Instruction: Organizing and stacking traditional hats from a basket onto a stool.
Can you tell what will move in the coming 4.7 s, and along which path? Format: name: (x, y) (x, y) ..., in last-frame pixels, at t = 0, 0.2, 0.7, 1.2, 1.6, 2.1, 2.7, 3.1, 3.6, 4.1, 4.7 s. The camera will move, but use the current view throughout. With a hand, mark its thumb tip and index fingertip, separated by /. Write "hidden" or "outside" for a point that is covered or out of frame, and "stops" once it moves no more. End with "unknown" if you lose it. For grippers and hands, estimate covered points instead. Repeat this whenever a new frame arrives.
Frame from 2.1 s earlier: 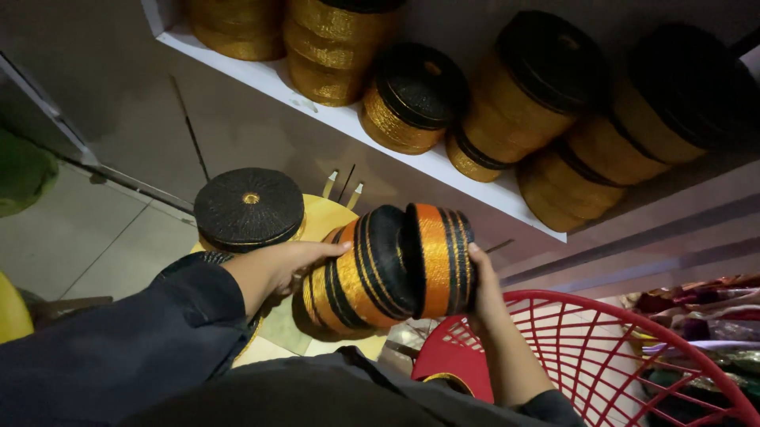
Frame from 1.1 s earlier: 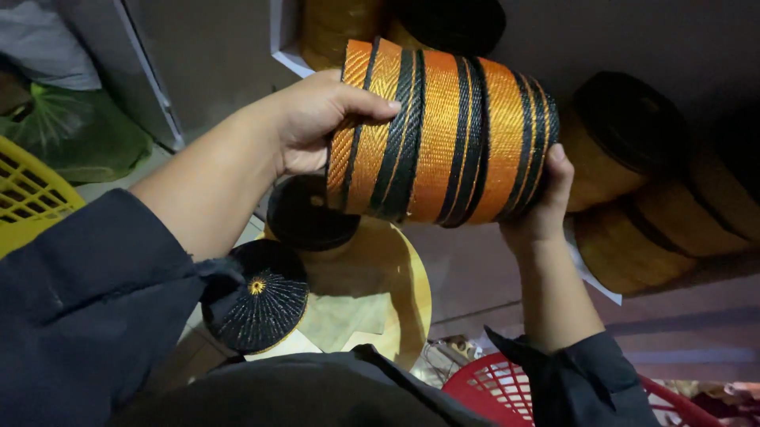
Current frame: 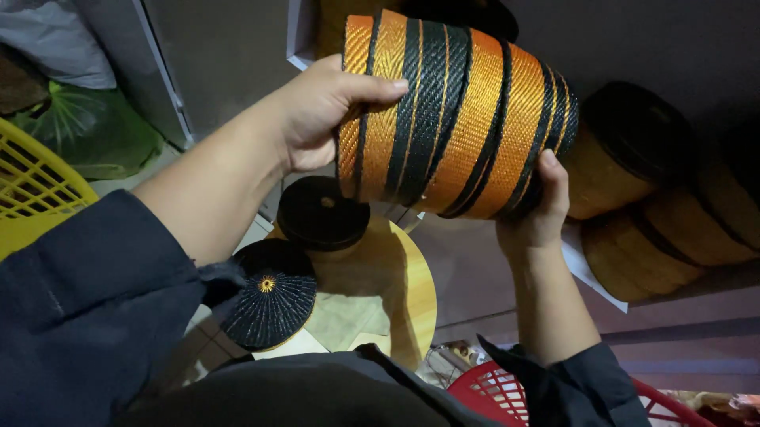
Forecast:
nested orange and black striped hats: (398, 110) (398, 115) (389, 124) (356, 107) (335, 91) (329, 93) (326, 74) (377, 111) (385, 92) (340, 71) (338, 68)
striped hat with orange sunburst crown: (531, 136) (524, 139) (508, 142) (533, 134) (549, 117) (517, 117) (414, 287) (434, 283) stops
striped hat with thin gold ring on crown: (470, 125) (466, 128) (450, 136) (444, 107) (411, 83) (392, 85) (396, 60) (455, 111) (527, 140) (632, 144) (366, 219)
left hand: (399, 88)/(420, 81) (404, 97)/(423, 90) (407, 110)/(427, 100) (362, 78)/(386, 72) (350, 51)/(369, 53) (358, 69)/(359, 65) (322, 38)/(345, 37) (389, 92)/(402, 84) (376, 59)/(389, 60) (314, 0)/(359, 7) (307, 6)/(341, 6)
right hand: (552, 155)/(521, 127) (551, 153)/(517, 126) (529, 157)/(498, 135) (589, 155)/(551, 120) (647, 155)/(591, 100) (636, 157)/(583, 98) (385, 305)/(427, 261) (509, 139)/(507, 107) (580, 152)/(550, 120) (645, 175)/(581, 118) (345, 249)/(375, 189)

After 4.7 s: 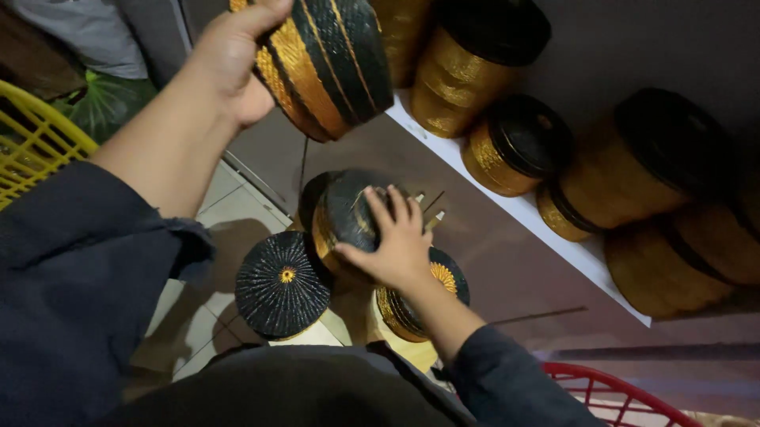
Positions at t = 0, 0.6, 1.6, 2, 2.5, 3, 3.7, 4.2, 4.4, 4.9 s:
nested orange and black striped hats: (323, 65) (319, 68) (349, 112) (375, 159) (397, 153) (398, 139) (402, 140) (405, 136) (410, 144) (388, 137)
striped hat with orange sunburst crown: (427, 294) (427, 294) (455, 271) (540, 196) (537, 168) (505, 152) (506, 146) (511, 145) (510, 154) (491, 142)
striped hat with thin gold ring on crown: (359, 221) (351, 240) (351, 240) (351, 240) (351, 240) hidden hidden hidden hidden hidden
left hand: outside (294, 27)/(320, 30) (342, 76)/(371, 89) (374, 129)/(394, 140) (398, 127)/(423, 129) (406, 119)/(423, 102) (425, 130)/(443, 117) (431, 128)/(452, 120) (423, 95)/(444, 109) (412, 91)/(436, 114)
right hand: (338, 251)/(369, 189) (412, 242)/(432, 210) (446, 273)/(485, 242) (527, 219)/(504, 193) (522, 197)/(492, 168) (528, 184)/(499, 159) (513, 184)/(503, 144) (515, 181)/(498, 141) (514, 188)/(493, 160) (493, 176)/(465, 150)

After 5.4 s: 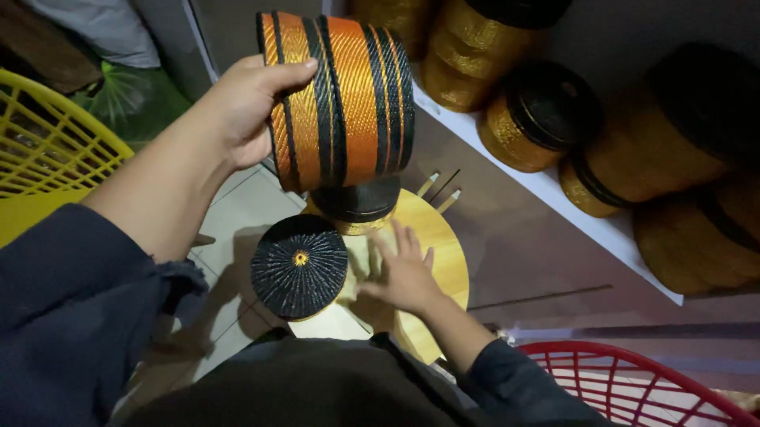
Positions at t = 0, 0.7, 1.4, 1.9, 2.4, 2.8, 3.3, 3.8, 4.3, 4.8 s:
nested orange and black striped hats: (302, 102) (294, 122) (297, 127) (310, 138) (310, 131) (332, 131) (387, 174) (382, 210) (415, 209) (419, 205)
striped hat with orange sunburst crown: (370, 102) (364, 120) (369, 124) (388, 136) (385, 133) (409, 140) (457, 203) (449, 232) (482, 243) (493, 236)
black hat with silver radial lines: (299, 267) (299, 267) (326, 262) (337, 267) (364, 262) (342, 283) (289, 286) stops
left hand: (310, 64)/(332, 64) (305, 86)/(325, 86) (304, 92)/(322, 90) (318, 107)/(336, 107) (316, 93)/(338, 97) (336, 81)/(372, 100) (400, 147)/(423, 166) (385, 109)/(433, 172) (414, 238)/(415, 243) (429, 175)/(455, 206)
right hand: (358, 286)/(375, 226) (347, 306)/(343, 249) (309, 313)/(312, 252) (300, 304)/(331, 239) (339, 312)/(354, 243) (337, 328)/(356, 259) (515, 228)/(513, 187) (484, 266)/(496, 201) (542, 219)/(480, 207) (531, 226)/(499, 204)

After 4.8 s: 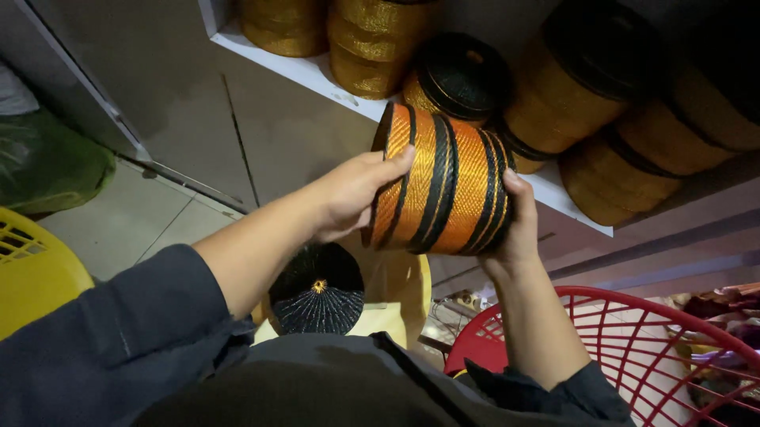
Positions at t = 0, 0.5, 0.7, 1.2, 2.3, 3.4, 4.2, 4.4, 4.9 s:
nested orange and black striped hats: (406, 178) (406, 175) (408, 176) (411, 171) (403, 144) (393, 133) (406, 122) (408, 120) (387, 128)
striped hat with orange sunburst crown: (477, 190) (483, 183) (485, 182) (488, 174) (495, 151) (480, 152) (499, 140) (504, 137) (484, 136)
left hand: (411, 146)/(438, 170) (428, 155)/(438, 156) (427, 174)/(439, 156) (429, 166)/(438, 149) (407, 150)/(417, 135) (411, 98)/(422, 103) (423, 120)/(432, 102) (424, 116)/(431, 98) (412, 67)/(436, 81)
right hand: (512, 172)/(475, 159) (518, 173)/(484, 155) (522, 174)/(481, 158) (525, 172)/(483, 153) (559, 149)/(502, 128) (528, 152)/(525, 78) (549, 143)/(553, 63) (542, 154)/(559, 54) (518, 158)/(533, 40)

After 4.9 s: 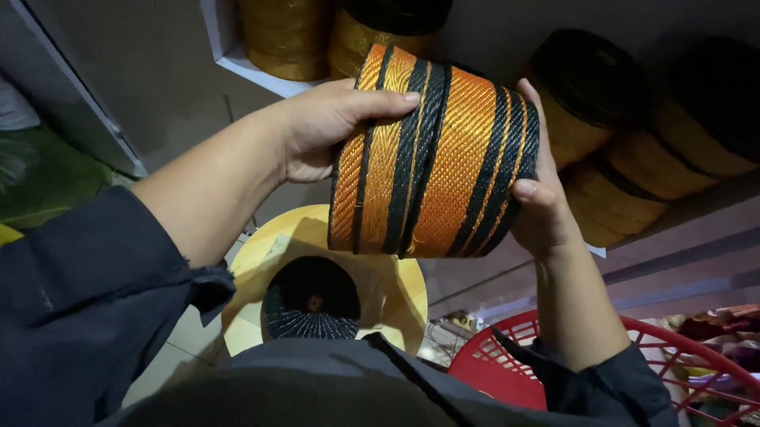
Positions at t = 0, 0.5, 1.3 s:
nested orange and black striped hats: (387, 152) (355, 97) (337, 198)
striped hat with orange sunburst crown: (477, 166) (532, 145) (423, 149)
left hand: (413, 98)/(434, 113) (358, 65)/(374, 61) (367, 120)/(376, 114)
right hand: (508, 187)/(524, 84) (608, 150)/(571, 105) (516, 91)/(457, 99)

